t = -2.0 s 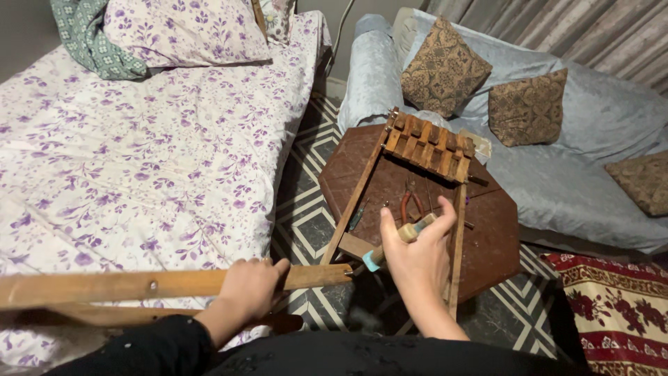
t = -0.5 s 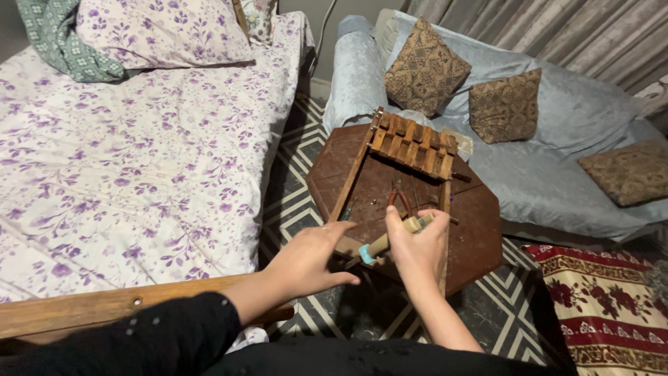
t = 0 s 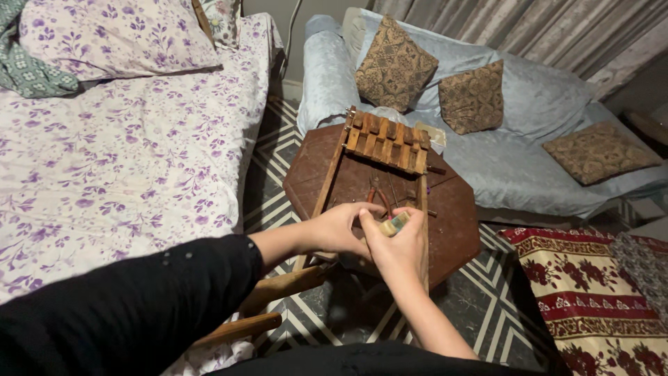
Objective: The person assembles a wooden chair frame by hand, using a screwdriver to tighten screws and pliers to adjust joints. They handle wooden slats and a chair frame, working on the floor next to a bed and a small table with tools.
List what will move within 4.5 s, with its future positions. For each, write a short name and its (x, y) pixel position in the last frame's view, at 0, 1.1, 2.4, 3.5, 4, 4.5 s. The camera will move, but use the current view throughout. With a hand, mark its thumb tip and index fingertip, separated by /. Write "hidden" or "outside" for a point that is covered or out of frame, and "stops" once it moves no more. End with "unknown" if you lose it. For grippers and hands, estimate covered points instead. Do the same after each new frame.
blue and cream handled pliers: (384, 228) (366, 238) (361, 249) (339, 247) (254, 224) (277, 311)
wooden chair frame with two long legs: (250, 303) (250, 303) (131, 321) (109, 309) outside outside
left hand: (370, 259)/(381, 210) (367, 254)/(397, 224) (208, 320)/(199, 300) (146, 300)/(149, 289) (45, 252)/(48, 250) (55, 339)/(61, 331)
right hand: (365, 214)/(400, 213) (374, 233)/(400, 207) (382, 214)/(392, 223) (384, 228)/(373, 266) (300, 221)/(280, 254) (325, 316)/(296, 342)

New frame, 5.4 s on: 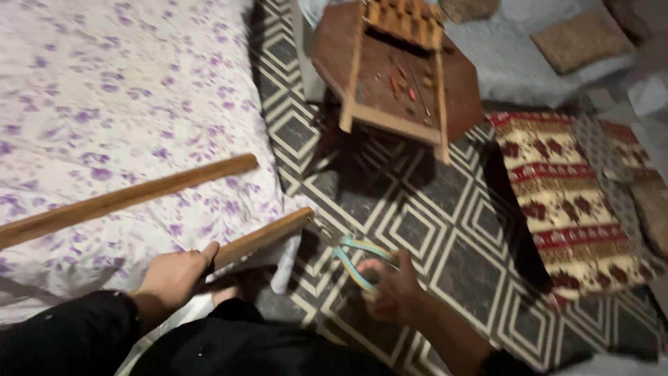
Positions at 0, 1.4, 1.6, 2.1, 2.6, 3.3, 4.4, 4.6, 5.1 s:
blue and cream handled pliers: (349, 251) (303, 230) (300, 234) (301, 234) (293, 232) (282, 237) (287, 251) (282, 247) (280, 244)
wooden chair frame with two long legs: (146, 235) (154, 174) (152, 169) (150, 178) stops
left hand: (204, 270)/(209, 256) (174, 220)/(186, 209) (175, 224)/(183, 211) (236, 237)/(213, 238) (300, 236)/(309, 243) (299, 238)/(293, 250) (283, 275)/(289, 266) (285, 267)/(288, 258) (279, 267)/(285, 252)
right hand: (392, 250)/(360, 273) (341, 239)/(311, 252) (335, 240)/(306, 251) (317, 246)/(306, 260) (317, 245)/(290, 242) (297, 266)/(297, 272) (317, 270)/(314, 285) (311, 267)/(309, 278) (306, 265)/(305, 270)

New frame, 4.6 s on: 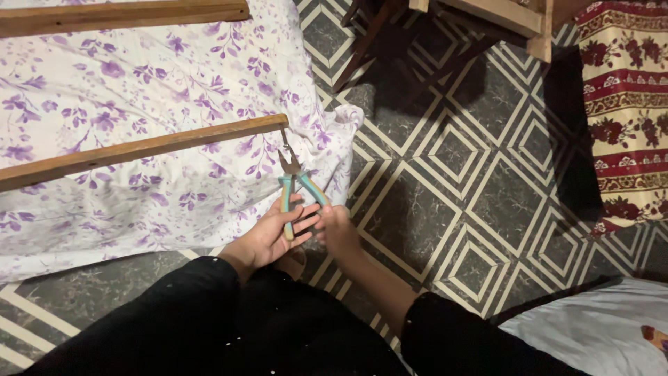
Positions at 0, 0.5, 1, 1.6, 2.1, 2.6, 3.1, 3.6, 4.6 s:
left hand: (298, 208)/(300, 198) (292, 208)/(296, 191) (289, 206)/(296, 186) (286, 209)/(293, 185) (288, 210)/(292, 187) (289, 206)/(294, 187) (286, 209)/(292, 190) (290, 203)/(295, 182) (289, 200)/(288, 178)
right hand: (327, 208)/(324, 219) (323, 206)/(321, 212) (316, 210)/(319, 218) (313, 214)/(319, 223) (305, 224)/(308, 223) (320, 217)/(320, 220) (323, 220)/(326, 218) (314, 223)/(315, 218) (281, 233)/(301, 206)

